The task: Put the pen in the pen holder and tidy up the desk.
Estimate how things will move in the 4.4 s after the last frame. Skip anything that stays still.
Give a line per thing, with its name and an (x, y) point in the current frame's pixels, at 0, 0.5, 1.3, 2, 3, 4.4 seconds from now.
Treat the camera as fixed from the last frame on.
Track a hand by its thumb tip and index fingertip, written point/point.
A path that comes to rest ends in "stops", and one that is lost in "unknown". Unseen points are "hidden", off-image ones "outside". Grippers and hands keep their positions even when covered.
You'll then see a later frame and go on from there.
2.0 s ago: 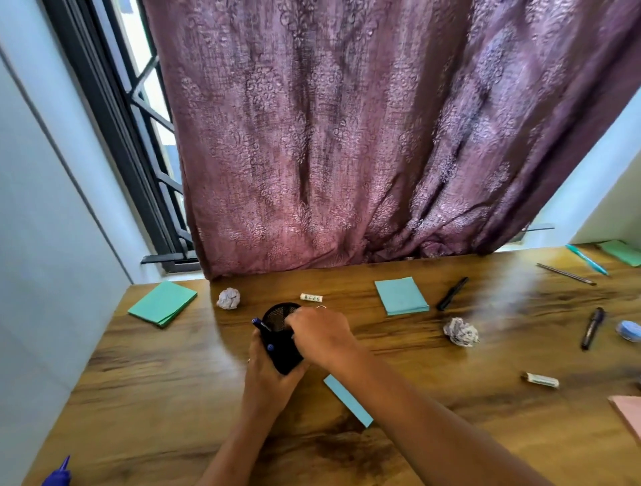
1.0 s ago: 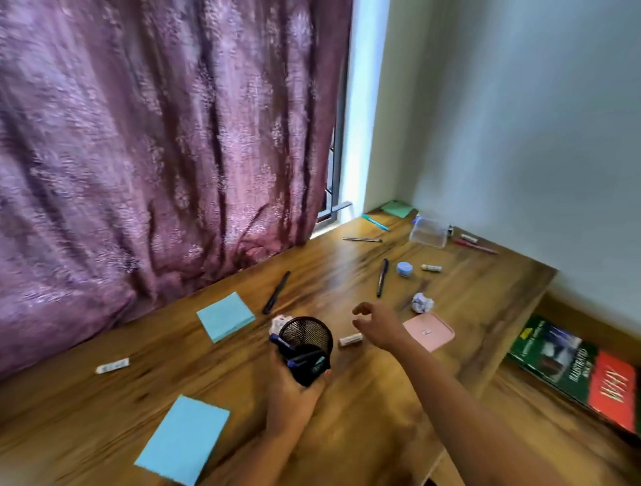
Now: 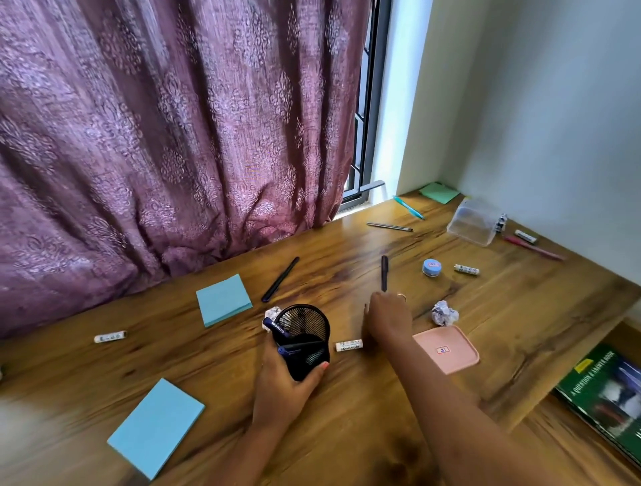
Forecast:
black mesh pen holder: (301, 341) (303, 340) (295, 343) (248, 338) (253, 338) outside
black marker: (385, 274) (372, 278) hidden hidden hidden hidden
black pen: (280, 279) (280, 279) (280, 279) (280, 279) (264, 287) hidden
left hand: (327, 364)/(287, 327) (328, 360)/(284, 322) (327, 362)/(285, 319) (273, 356)/(236, 336) (277, 357)/(240, 331) outside/(212, 475)
right hand: (374, 301)/(374, 301) (381, 294)/(374, 292) (303, 332)/(287, 316) (287, 295)/(269, 284) (263, 270)/(247, 275) outside

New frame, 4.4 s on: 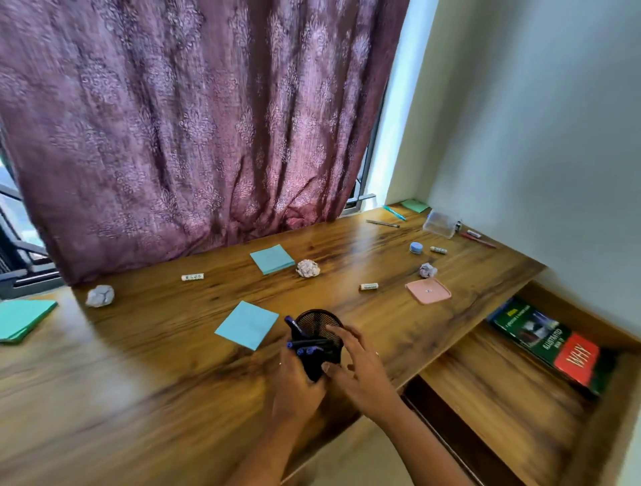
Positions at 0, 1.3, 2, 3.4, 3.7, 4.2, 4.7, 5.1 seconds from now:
black mesh pen holder: (317, 343) outside (505, 295) (475, 257) (476, 255) (475, 257) (475, 257) (456, 256)
red pen: (478, 240) (478, 240) (478, 240) (478, 240) (473, 243) (476, 226) (475, 249) hidden
left hand: (328, 371)/(306, 337) outside (530, 316)/(487, 289) (494, 266)/(463, 258) (492, 264)/(464, 253) (491, 264)/(462, 256) (492, 263)/(465, 252) (473, 262)/(443, 256)
right hand: (322, 363)/(325, 324) outside (584, 327)/(571, 311) (499, 249)/(486, 235) (490, 241)/(480, 238) (488, 235)/(486, 230) (489, 246)/(479, 245) (478, 225)/(466, 224)

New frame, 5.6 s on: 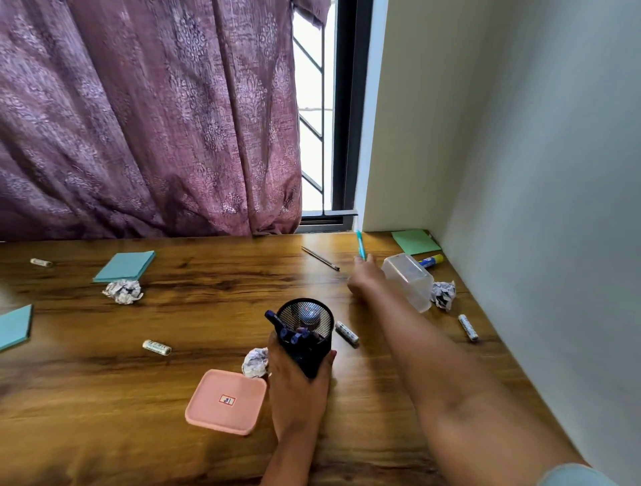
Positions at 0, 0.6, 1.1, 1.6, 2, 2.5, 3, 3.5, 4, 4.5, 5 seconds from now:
black mesh pen holder: (304, 336) (304, 335) (303, 336) (305, 335) (307, 334) (310, 336) (312, 338) (315, 335) (314, 334) (316, 334) (318, 372)
teal pen: (361, 246) (358, 254) (366, 283) (337, 263) (314, 289) (284, 314) hidden hidden hidden hidden hidden
dark pencil: (320, 259) (320, 259) (320, 259) (320, 259) (320, 259) (320, 259) (320, 259) (320, 259) (337, 263) (362, 271) hidden
left hand: (334, 353)/(274, 327) (332, 352)/(272, 327) (331, 355)/(273, 331) (332, 356)/(274, 333) (333, 355)/(276, 329) (333, 355)/(281, 326) (335, 355)/(284, 326) (337, 351)/(279, 324) (337, 351)/(280, 324) (339, 361)/(287, 328) (340, 408)/(282, 364)
right hand: (360, 275)/(359, 253) (357, 279)/(358, 266) (369, 307)/(364, 296) (372, 247)/(363, 243) (357, 278)/(352, 278) (325, 320)/(307, 313) (326, 317)/(295, 308) (325, 281)/(323, 268) (345, 284)/(344, 284) (347, 292)/(349, 289) (330, 359)/(306, 336)

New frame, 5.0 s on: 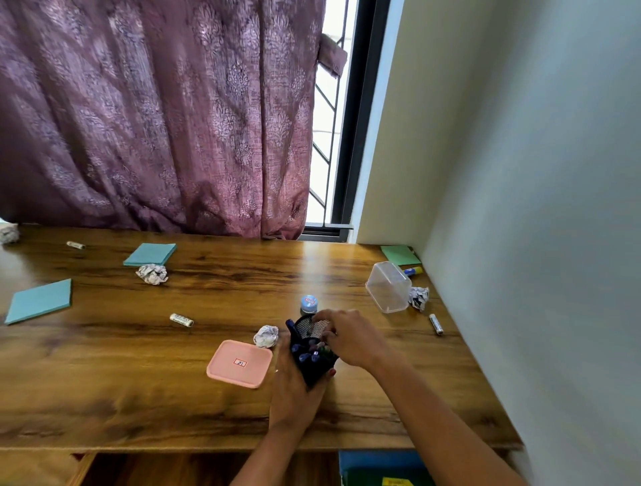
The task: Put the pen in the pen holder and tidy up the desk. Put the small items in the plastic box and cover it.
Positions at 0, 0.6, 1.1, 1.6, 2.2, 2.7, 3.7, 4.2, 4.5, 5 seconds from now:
black mesh pen holder: (314, 351) (362, 372) (458, 391) (470, 371) (478, 366) (484, 376) stops
teal pen: hidden (369, 370) (465, 376) (478, 361) (482, 360) stops
clear plastic box: (389, 287) (389, 287) (389, 287) (389, 287) (389, 287) (389, 287) (363, 265) (351, 299) (338, 346) (329, 352)
white battery: (436, 324) (436, 324) (436, 324) (436, 324) (436, 324) (436, 324) (436, 324) (400, 338) (376, 348) (327, 368)
left hand: (333, 371)/(288, 337) (383, 424)/(360, 364) (415, 418)/(442, 374) (450, 410)/(462, 360) (422, 396)/(437, 354) (358, 329)/(362, 298) (347, 307)/(327, 296) (363, 324)/(335, 295) (341, 379)/(323, 337) (338, 388)/(320, 344)
right hand: (328, 330)/(310, 314) (353, 404)/(388, 326) (448, 394)/(503, 374) (460, 373)/(516, 365) (474, 387)/(543, 363) (405, 315)/(414, 297) (383, 266)/(382, 270) (407, 321)/(413, 312) (430, 322)/(424, 320) (328, 363)/(314, 370)

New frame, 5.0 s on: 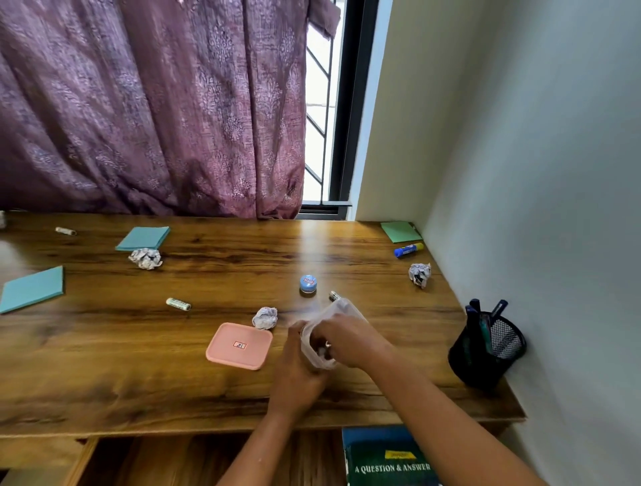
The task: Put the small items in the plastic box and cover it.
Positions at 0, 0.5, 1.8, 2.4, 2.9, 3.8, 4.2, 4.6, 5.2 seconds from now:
clear plastic box: (329, 331) (331, 336) (312, 368) (19, 454) outside outside outside outside outside
white battery: (327, 347) (324, 349) (299, 389) outside outside outside outside outside outside
white battery: (338, 300) (338, 300) (302, 375) (23, 470) outside outside outside outside outside
white battery: (64, 230) (64, 230) (64, 230) (64, 230) (64, 230) (64, 230) (44, 234) outside outside
left hand: (338, 366)/(319, 324) (333, 361)/(313, 321) (321, 393)/(297, 346) (23, 482)/(3, 436) outside outside outside outside outside
right hand: (327, 342)/(314, 349) (349, 310)/(327, 306) (311, 364)/(301, 357) (55, 438)/(24, 469) outside (44, 246)/(64, 228) (44, 231)/(55, 233) outside outside

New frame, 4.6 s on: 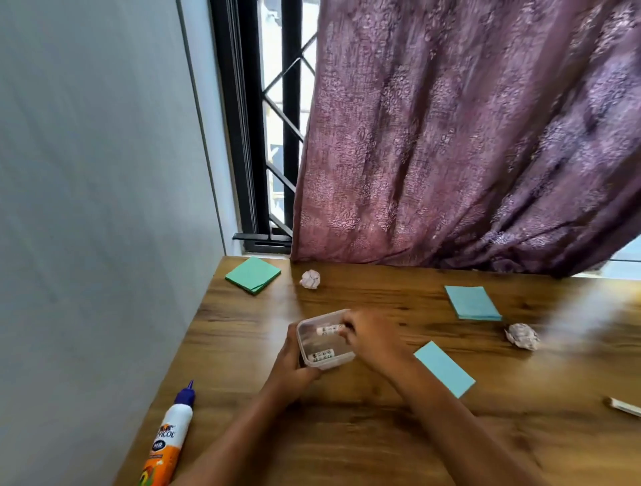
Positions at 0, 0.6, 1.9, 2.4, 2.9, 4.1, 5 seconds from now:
clear plastic box: (327, 340) (332, 345) (443, 363) (560, 384) (584, 390) (568, 384) outside
white battery: (322, 359) (321, 365) (426, 379) (544, 402) (571, 408) (564, 402) (637, 383)
white battery: (322, 354) (321, 357) (426, 372) (541, 395) (568, 399) (562, 395) (634, 377)
white battery: (330, 329) (319, 350) (424, 363) (537, 385) (563, 390) (559, 389) (632, 372)
white battery: (625, 407) (625, 407) (625, 407) (625, 407) outside (553, 382) (628, 369)
left hand: (332, 370)/(316, 328) (333, 370)/(321, 327) (440, 394)/(431, 341) (544, 414)/(541, 362) (573, 420)/(558, 362) (568, 419)/(547, 357) outside/(626, 354)
right hand: (339, 327)/(335, 321) (333, 337)/(324, 337) (441, 364)/(431, 341) (633, 410)/(620, 387) outside (582, 386)/(564, 381) outside

